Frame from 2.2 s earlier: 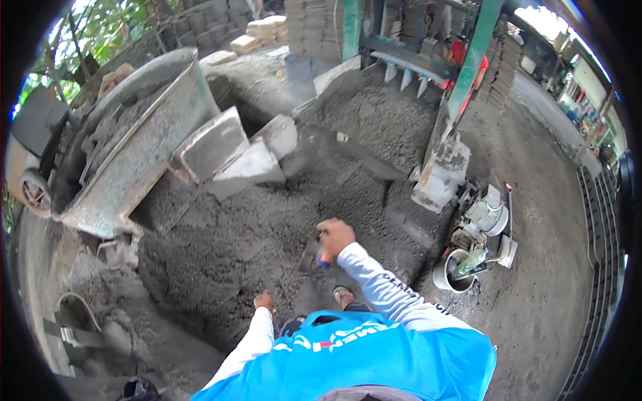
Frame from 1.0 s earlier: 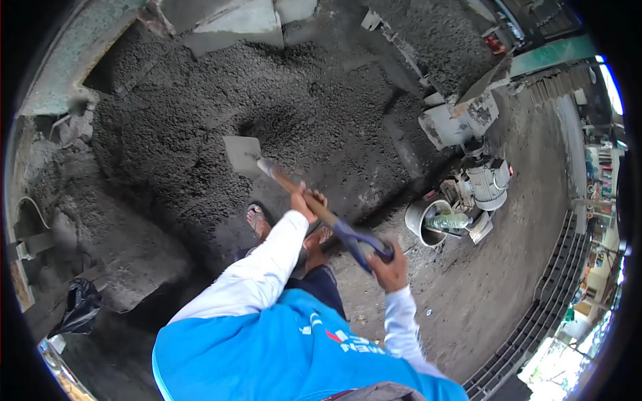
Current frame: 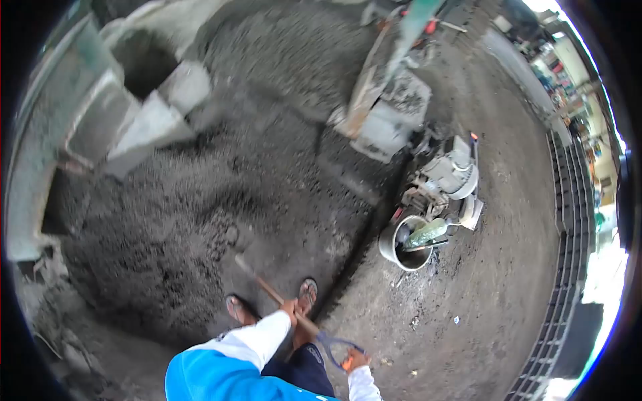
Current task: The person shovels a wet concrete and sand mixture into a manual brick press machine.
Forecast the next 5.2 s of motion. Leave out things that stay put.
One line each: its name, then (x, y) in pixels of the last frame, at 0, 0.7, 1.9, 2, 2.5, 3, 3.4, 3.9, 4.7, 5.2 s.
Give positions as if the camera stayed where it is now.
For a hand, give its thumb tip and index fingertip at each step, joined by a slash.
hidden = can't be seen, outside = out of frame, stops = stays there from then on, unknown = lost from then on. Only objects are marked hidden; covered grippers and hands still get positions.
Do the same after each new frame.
shovel with wooden shaft and blue D-handle: (279, 299) (382, 111) (196, 258) (196, 263) (246, 218) (251, 170) (282, 86) (265, 19) (231, 272) (225, 260)
left hand: (301, 309)/(297, 309) (414, 130)/(403, 146) (200, 271)/(196, 282) (197, 275)/(194, 286) (256, 201)/(256, 217) (245, 143)/(267, 182) (279, 63)/(291, 91) (286, 8)/(294, 25) (197, 272)/(214, 314) (204, 240)/(224, 286)
right hand: (348, 349)/(352, 350) (405, 328)/(412, 329) (306, 369)/(314, 368) (305, 367)/(309, 366) (285, 382)/(281, 379) outside (298, 366)/(287, 364) (242, 255)/(237, 248) outside outside

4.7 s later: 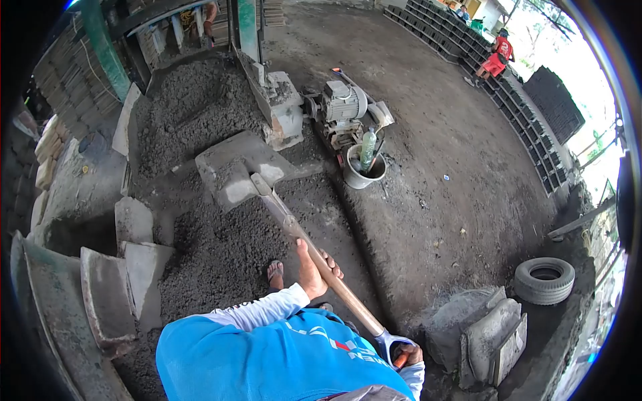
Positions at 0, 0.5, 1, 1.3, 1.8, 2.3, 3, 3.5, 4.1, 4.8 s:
shovel with wooden shaft and blue D-handle: (304, 243) (298, 228) (278, 192) (249, 152) (242, 119) (260, 119) (202, 110) (218, 110) (249, 171) (267, 212)
left hand: (295, 241)/(323, 256) (282, 222)/(312, 236) (263, 183)/(289, 198) (232, 132)/(251, 147) (229, 87)/(234, 99) (236, 88)/(257, 101) (202, 120)/(243, 105) (193, 95)/(200, 101) (254, 155)/(257, 160) (270, 193)/(273, 196)
right hand: (405, 348)/(401, 348) (411, 338)/(408, 337) (390, 322)/(386, 325) (337, 274)/(334, 276) (335, 190)/(324, 200) (413, 198)/(405, 204) unknown

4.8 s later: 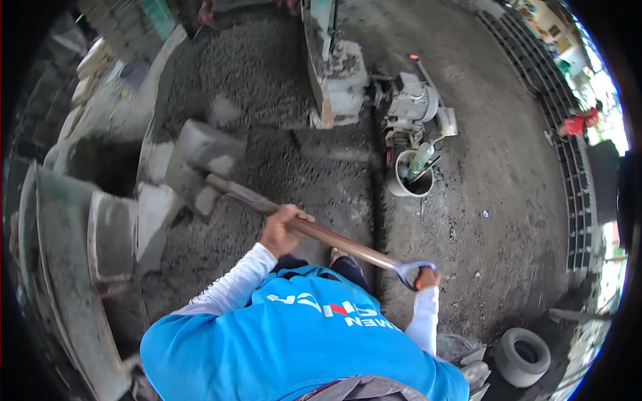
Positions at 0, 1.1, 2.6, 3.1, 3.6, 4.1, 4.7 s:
shovel with wooden shaft and blue D-handle: (286, 217) (287, 370) (255, 341) (161, 336) (314, 375) (278, 370) (251, 336)
left hand: (292, 209)/(294, 212) outside (295, 400)/(303, 393) outside outside outside (295, 395)/(305, 389)
right hand: (422, 267)/(421, 271) (274, 325)/(276, 324) (236, 325)/(239, 322) (141, 268)/(148, 266) (318, 383)/(320, 384) (264, 366)/(269, 362) (231, 325)/(234, 324)

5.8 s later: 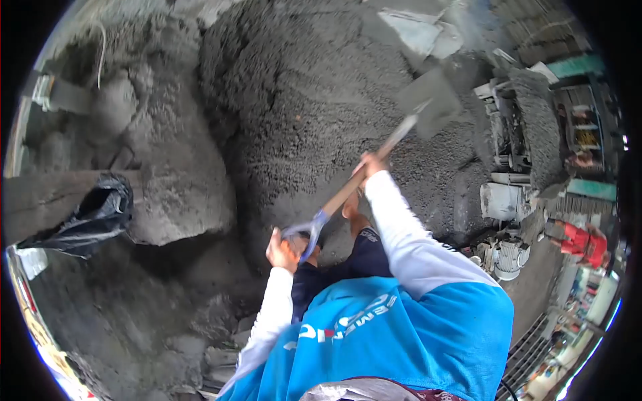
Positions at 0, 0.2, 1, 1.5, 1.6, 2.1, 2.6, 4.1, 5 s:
shovel with wooden shaft and blue D-handle: (363, 173) (312, 233) (324, 229) (474, 124) (521, 105) (551, 147) (465, 99) (429, 104) (425, 103)
left hand: (274, 233)/(284, 243) (258, 313)/(265, 313) (277, 306)/(286, 312) (378, 144)/(375, 163) (472, 88)/(455, 104) (477, 199)/(481, 185) (498, 218)/(490, 167) unknown
right hand: (365, 156)/(364, 162) (303, 235)/(304, 238) (315, 229)/(317, 231) (467, 104)/(467, 109) (520, 84)/(517, 88) (548, 139)/(543, 141) (423, 106)/(412, 115) (485, 98)/(480, 101) (483, 100)/(479, 99)

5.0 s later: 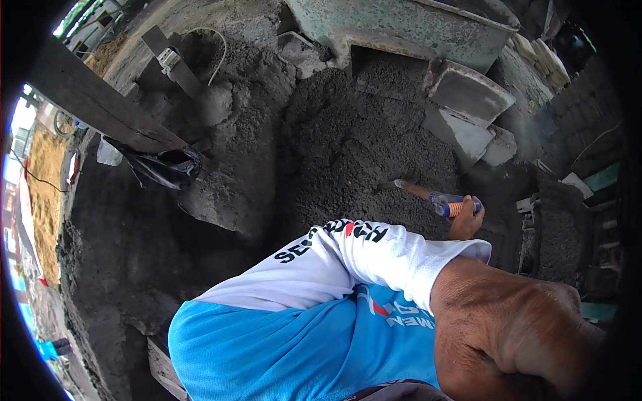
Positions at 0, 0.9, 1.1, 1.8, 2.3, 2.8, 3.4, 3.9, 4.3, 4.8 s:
shovel with wooden shaft and blue D-handle: (421, 191) (432, 198) (427, 210) (419, 270) (423, 301) (396, 329) (427, 284) (399, 282) (544, 307) (539, 298)
left hand: (524, 399)/(539, 395) (381, 216)/(380, 216) (331, 224)/(328, 227) (409, 227)/(405, 238) (427, 290)/(419, 294) (386, 332)/(381, 331) (429, 287)/(424, 287) (409, 277)/(403, 276) (558, 306)/(553, 303) (554, 294)/(545, 295)
right hand: (470, 197)/(472, 197) (467, 213)/(473, 213) (446, 233)/(456, 233) (437, 339)/(451, 326) (377, 369)/(377, 370) (365, 375)/(361, 375) (375, 333)/(373, 334) (343, 357)/(340, 355) (447, 371)/(445, 372) (443, 341)/(451, 343)

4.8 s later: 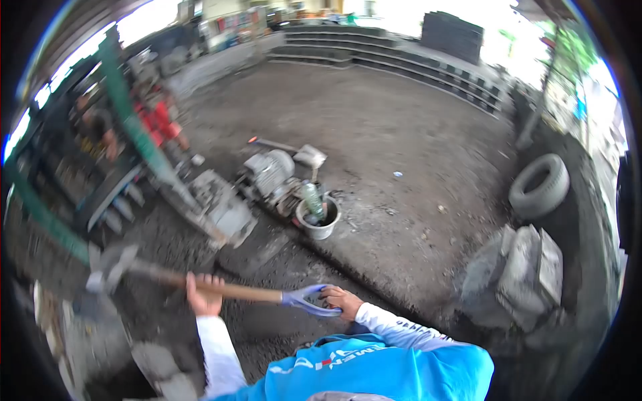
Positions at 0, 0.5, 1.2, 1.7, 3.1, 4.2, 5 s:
shovel with wooden shaft and blue D-handle: (209, 288) (293, 329) (318, 300) (338, 292) (375, 294) (333, 275) (336, 259)
left hand: (188, 276)/(200, 285) (247, 336)/(256, 340) (249, 353)/(254, 358) (292, 372)/(286, 370) (314, 348)/(317, 352) (284, 352)/(284, 357) (296, 334)/(295, 335)
right hand: (331, 309)/(325, 303) (356, 285)/(358, 282) (329, 317)/(331, 309) (348, 299)/(353, 293) (380, 312)/(380, 307) (334, 263)/(340, 261) (339, 266)/(340, 265)

